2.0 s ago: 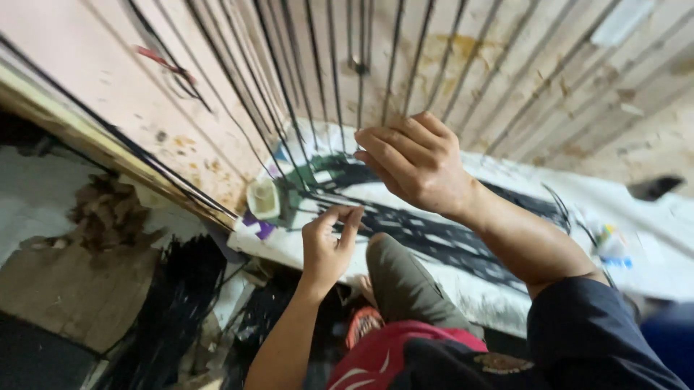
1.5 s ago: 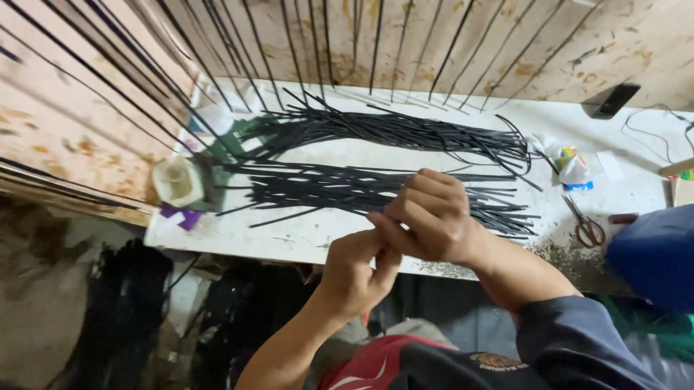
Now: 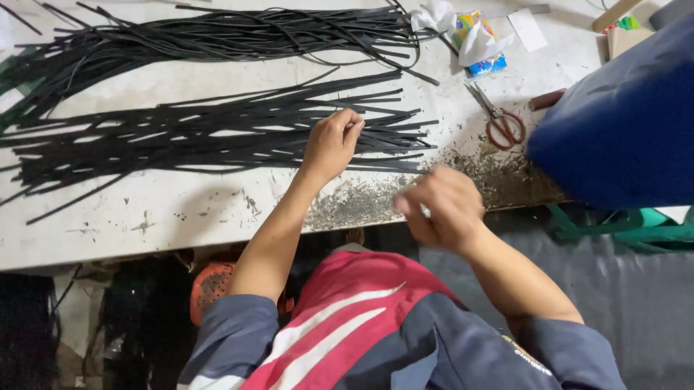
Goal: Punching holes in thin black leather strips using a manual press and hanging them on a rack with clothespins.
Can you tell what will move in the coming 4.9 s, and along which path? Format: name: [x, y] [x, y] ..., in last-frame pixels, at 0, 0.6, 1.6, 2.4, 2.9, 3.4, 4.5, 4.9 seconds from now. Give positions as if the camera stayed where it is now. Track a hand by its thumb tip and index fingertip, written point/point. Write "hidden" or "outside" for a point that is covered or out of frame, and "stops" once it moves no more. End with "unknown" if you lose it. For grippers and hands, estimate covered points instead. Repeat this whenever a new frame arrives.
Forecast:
thin black leather strip: hidden [345, 122] [424, 109] [666, 150] outside outside outside [688, 76]
pink plastic box lid: hidden hidden hidden hidden outside [682, 138] outside outside
left hand: [361, 124]/[362, 124] [343, 111]/[346, 107] [414, 93]/[420, 94] [677, 155]/[683, 150] outside outside outside outside
right hand: [399, 203]/[403, 201] [351, 137]/[347, 132] [449, 121]/[451, 117] [678, 162]/[683, 157] outside [662, 144]/[681, 135] outside outside

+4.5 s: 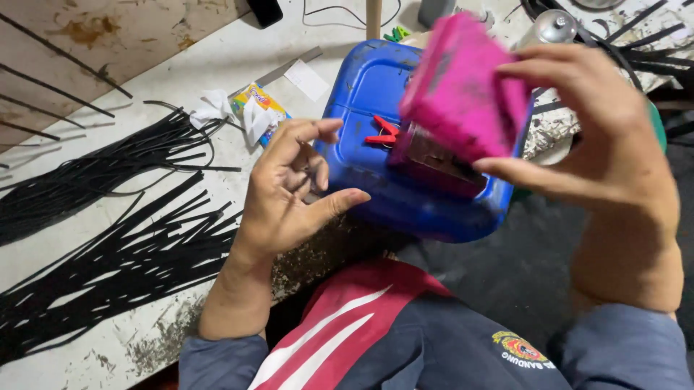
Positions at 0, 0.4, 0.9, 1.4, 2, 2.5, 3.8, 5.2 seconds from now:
thin black leather strip: [293, 195] [247, 209] [240, 207] [242, 209] [262, 199] [273, 194] [273, 188] [269, 186]
pink plastic box lid: [464, 89] [311, 138] [290, 138] [291, 147] [330, 129] [361, 130] stops
pink box with black roller: [439, 163] [439, 163] [439, 163] [439, 163] [431, 147] [441, 139] stops
red clothespin: [383, 132] [383, 132] [374, 109] [366, 87] [377, 67] stops
left hand: [363, 197]/[336, 127] [307, 185]/[287, 83] [291, 179]/[270, 90] [292, 188]/[272, 98] [328, 167]/[316, 84] [353, 165]/[354, 84] [325, 144]/[368, 91] [345, 164]/[370, 83]
right hand: [478, 167]/[507, 72] [346, 202]/[327, 108] [382, 131]/[400, 124] [363, 107]/[362, 83] [407, 189]/[407, 77] [434, 187]/[428, 72] [435, 184]/[423, 65] [438, 181]/[428, 60]

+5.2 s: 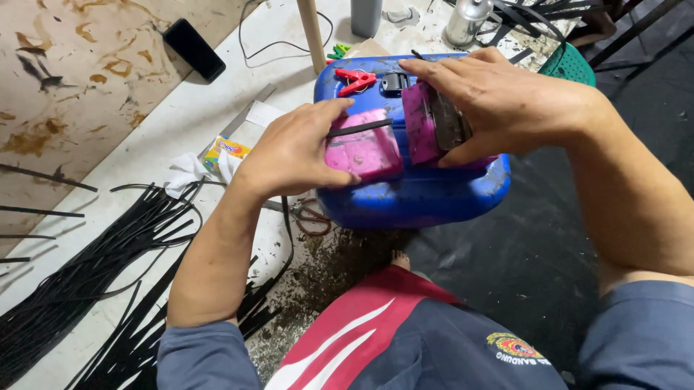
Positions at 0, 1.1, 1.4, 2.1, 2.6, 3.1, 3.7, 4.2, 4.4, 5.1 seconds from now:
thin black leather strip: [288, 227] [292, 220] [296, 218] [305, 209] [326, 198] [331, 204] [325, 212] [330, 216] [335, 214] [325, 217]
pink plastic box lid: [363, 148] [373, 143] [376, 139] [376, 142] [434, 157] stops
pink box with black roller: [439, 125] [431, 134] [434, 130] [435, 127] [448, 138] stops
left hand: [354, 182]/[351, 101] [373, 178]/[380, 89] [375, 177]/[385, 87] [378, 180]/[385, 80] [396, 92]/[390, 98] [422, 105]/[423, 103] [426, 116]/[429, 108] [430, 121]/[424, 115] [424, 122]/[421, 118] [444, 128]/[440, 129]
right hand: [447, 168]/[403, 64] [428, 178]/[386, 76] [432, 179]/[398, 68] [437, 172]/[405, 60] [457, 97]/[442, 67] [469, 112]/[443, 109] [475, 115]/[464, 115] [476, 123]/[476, 118] [472, 123]/[469, 123] [490, 128]/[486, 128]

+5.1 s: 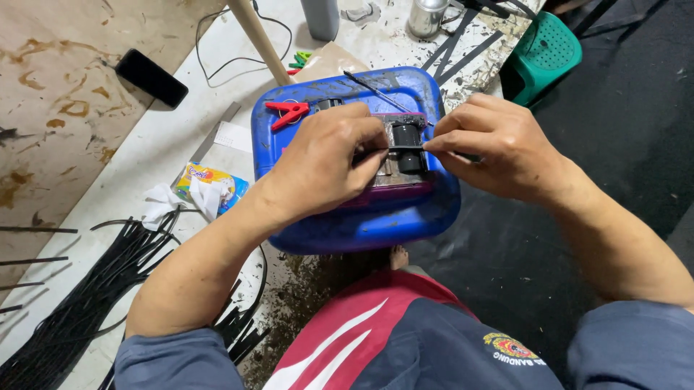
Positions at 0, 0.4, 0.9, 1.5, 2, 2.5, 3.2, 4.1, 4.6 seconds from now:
thin black leather strip: [265, 262] [267, 260] [258, 262] [279, 263] [274, 261] [272, 258] [274, 239] [298, 233] [299, 232]
right hand: [429, 148]/[425, 148] [427, 146]/[415, 150] [421, 151]/[409, 148] [428, 152]/[418, 150] [427, 153]/[418, 149] [421, 149]/[417, 146] [433, 149]/[438, 143] [469, 142]/[434, 146] [419, 141]/[411, 148]

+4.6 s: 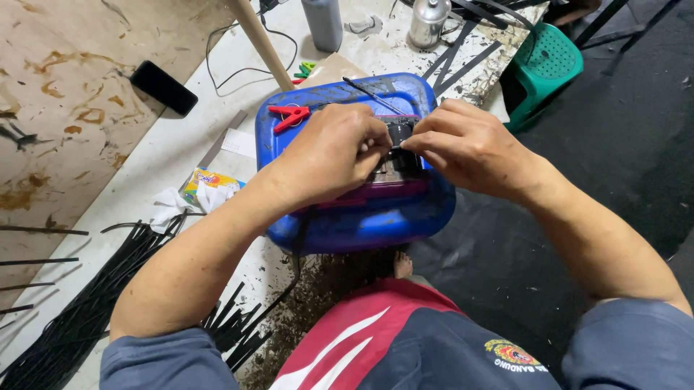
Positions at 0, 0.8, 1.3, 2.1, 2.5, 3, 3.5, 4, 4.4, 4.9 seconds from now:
thin black leather strip: [300, 230] [315, 224] [320, 217] [407, 149] [413, 148] [413, 148] [404, 148] [402, 146] [405, 147] [411, 147]
right hand: [416, 143]/[408, 150] [438, 146]/[434, 148] [435, 145]/[434, 151] [434, 145]/[432, 146] [441, 146]/[441, 146] [439, 146]/[440, 144] [420, 144]/[422, 143] [415, 145]/[417, 144] [421, 146]/[425, 144] [431, 144]/[434, 141]

